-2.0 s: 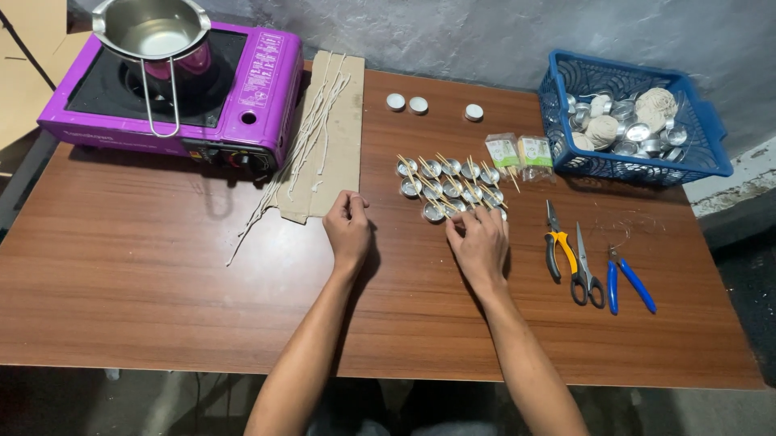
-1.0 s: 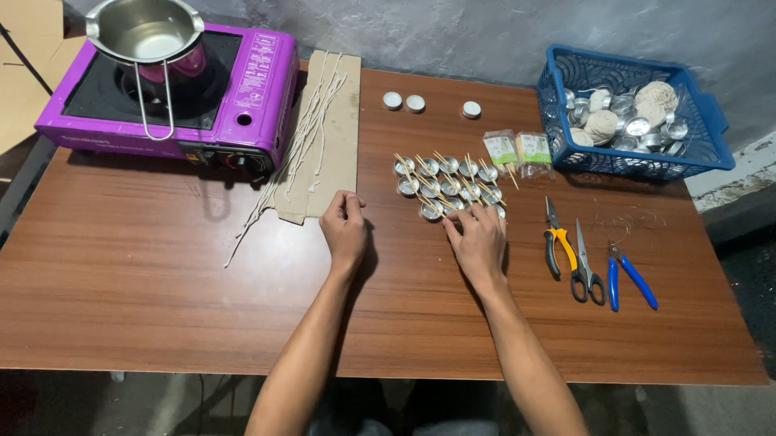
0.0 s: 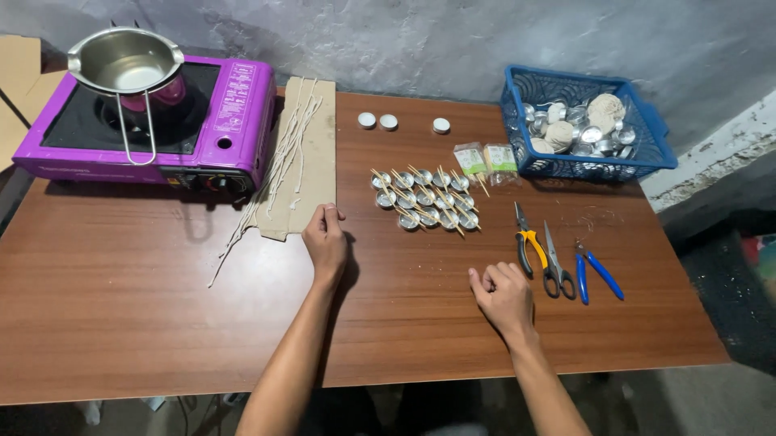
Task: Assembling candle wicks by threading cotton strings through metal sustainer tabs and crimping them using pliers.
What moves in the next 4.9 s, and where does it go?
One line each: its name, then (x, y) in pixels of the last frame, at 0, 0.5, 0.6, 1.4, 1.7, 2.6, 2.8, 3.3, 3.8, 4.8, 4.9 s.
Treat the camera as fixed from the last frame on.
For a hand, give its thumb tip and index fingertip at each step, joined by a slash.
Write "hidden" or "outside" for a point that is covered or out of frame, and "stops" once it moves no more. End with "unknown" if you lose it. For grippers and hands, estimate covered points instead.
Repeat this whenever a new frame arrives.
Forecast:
black-handled scissors: (554, 266) (554, 266) (554, 266) (559, 272) (561, 278) (537, 317) (528, 324) (511, 329) (506, 327) (499, 327) (499, 326)
left hand: (330, 208)/(342, 222) (335, 209)/(343, 224) (337, 211)/(344, 225) (334, 216)/(340, 225) (277, 217)/(277, 212) (266, 209)/(265, 211) (272, 212)/(272, 207) (304, 182)/(292, 183) (288, 175)/(287, 176) (316, 186)/(305, 188) (303, 184)/(300, 187)
right hand: (471, 273)/(488, 293) (500, 263)/(506, 280) (531, 266)/(535, 277) (553, 291)/(566, 292) (564, 295)/(571, 299) (538, 343)/(533, 335) (528, 349)/(521, 341) (515, 355)/(510, 348) (511, 350)/(505, 345) stops

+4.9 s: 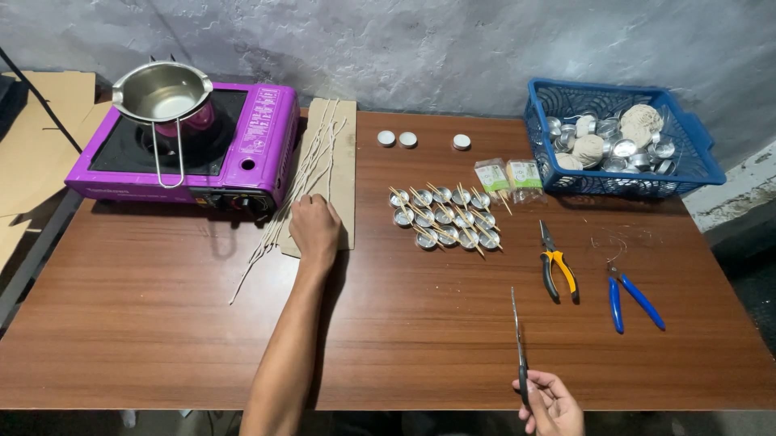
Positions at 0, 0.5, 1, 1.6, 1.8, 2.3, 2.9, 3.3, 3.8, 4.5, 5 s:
black-handled scissors: (520, 354) (519, 353) (519, 353) (517, 354) (516, 354) (515, 353) (524, 355) (520, 351) (497, 328) (511, 327) (513, 328)
long waxed cotton string: (290, 197) (290, 197) (290, 197) (290, 197) (290, 197) (296, 189) (303, 174) (349, 216) (365, 261) (361, 242) (324, 215)
left hand: (322, 204)/(319, 207) (301, 191)/(304, 194) (311, 190)/(307, 195) (313, 198)/(308, 198) (305, 207)/(305, 199) (300, 210)/(304, 204) (298, 191)/(301, 192) (350, 218)/(352, 216) (364, 260)/(364, 270) (364, 241)/(371, 249) (332, 220)/(333, 219)
right hand: (529, 382)/(525, 375) (528, 384)/(525, 377) (527, 384)/(524, 377) (526, 386)/(523, 379) (527, 384)/(523, 378) (525, 384)/(521, 379) (531, 383)/(526, 376) (503, 382)/(501, 369) (494, 343)/(485, 353) (503, 343)/(493, 347) (505, 345)/(493, 347)

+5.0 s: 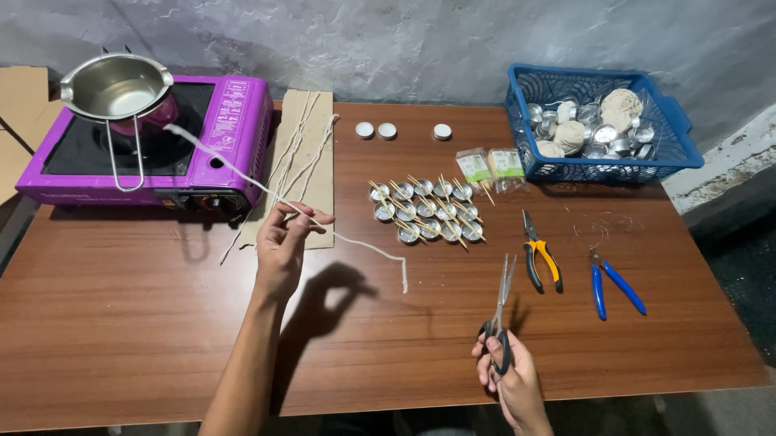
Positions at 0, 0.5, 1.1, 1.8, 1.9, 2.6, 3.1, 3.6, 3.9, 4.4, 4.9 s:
black-handled scissors: (498, 320) (496, 323) (485, 325) (466, 341) (465, 339) (467, 329) (465, 328) (472, 332) (475, 331) (476, 323) (474, 322)
long waxed cotton string: (299, 212) (318, 218) (318, 218) (315, 219) (316, 219) (333, 227) (334, 227) (340, 229) stops
left hand: (307, 217)/(308, 216) (340, 230)/(341, 229) (336, 230)/(339, 228) (340, 230)/(341, 228) (344, 232)/(344, 230) (361, 243)/(361, 242) (361, 244)/(362, 242) (366, 246)/(366, 244) (377, 256)/(378, 254) stops
right hand: (490, 337)/(479, 340) (486, 342)/(477, 344) (477, 347)/(469, 347) (467, 366)/(453, 373) (466, 365)/(454, 373) (466, 348)/(453, 359) (463, 351)/(454, 363) (471, 353)/(468, 370) (475, 346)/(468, 368) (479, 338)/(470, 361) (479, 334)/(469, 359)

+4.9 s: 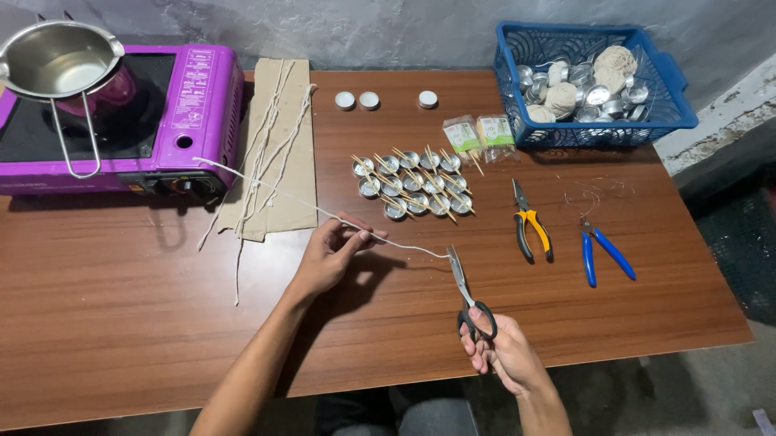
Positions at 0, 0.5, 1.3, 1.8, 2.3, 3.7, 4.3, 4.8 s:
black-handled scissors: (467, 298) (466, 297) (483, 296) (488, 290) (496, 284) (518, 220) hidden hidden
long waxed cotton string: (327, 214) (325, 213) (307, 209) (286, 200) (244, 193) (255, 175) stops
left hand: (366, 233)/(368, 233) (367, 235)/(369, 235) (351, 222)/(351, 221) (297, 197)/(311, 212) (247, 196)/(236, 176) (266, 203)/(265, 200) (270, 196)/(270, 195) (270, 177)/(265, 176)
right hand: (473, 310)/(463, 334) (474, 307)/(463, 334) (475, 312)/(470, 321) (482, 311)/(477, 318) (494, 308)/(506, 315) (517, 246)/(536, 232) (480, 168)/(486, 166) (500, 165)/(506, 167)

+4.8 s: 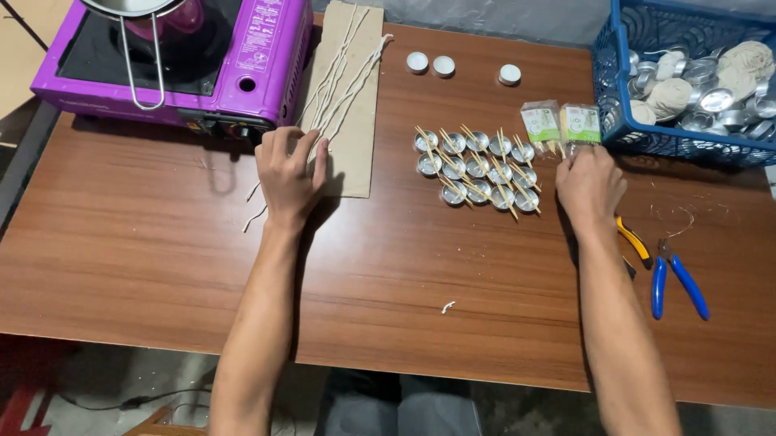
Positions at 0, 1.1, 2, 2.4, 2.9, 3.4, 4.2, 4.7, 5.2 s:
pair of wooden toothpicks: hidden hidden hidden hidden (576, 156) (575, 144) (450, 236) (455, 250) (460, 241)
left hand: (323, 138)/(318, 136) (322, 143)/(319, 149) (324, 144)/(320, 156) (323, 143)/(319, 156) (322, 144)/(319, 156) (321, 145)/(320, 156) (429, 227)/(435, 207) (432, 240)/(438, 238) (444, 240)/(444, 240)
right hand: (570, 164)/(576, 167) (556, 155)/(556, 153) (552, 159)/(555, 156) (555, 155)/(562, 158) (564, 159)/(566, 165) (567, 142)/(565, 151) (468, 249)/(468, 246) (465, 255)/(467, 257) (481, 230)/(474, 226)

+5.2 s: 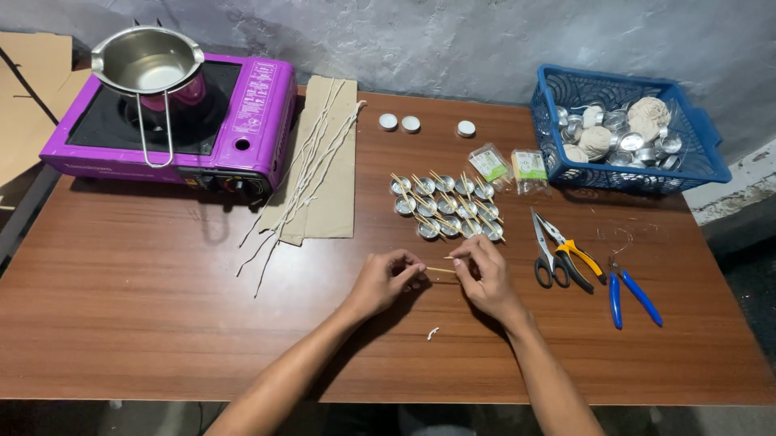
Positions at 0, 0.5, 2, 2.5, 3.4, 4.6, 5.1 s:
small white wick piece: (432, 333) (432, 333) (432, 333) (432, 333) (432, 333) (430, 332) (460, 255)
pair of wooden toothpicks: (440, 269) (433, 265) (431, 266) (431, 265) (434, 262) (420, 242) (432, 250)
left hand: (425, 269)/(426, 269) (424, 269)/(425, 267) (426, 265)/(430, 263) (427, 268)/(431, 265) (428, 264)/(433, 262) (403, 243)/(410, 254) (414, 251)/(419, 266)
right hand: (457, 258)/(451, 256) (443, 266)/(434, 258) (442, 269)/(436, 264) (443, 267)/(438, 263) (445, 263)/(440, 261) (432, 337)/(431, 323) (457, 258)/(457, 253)

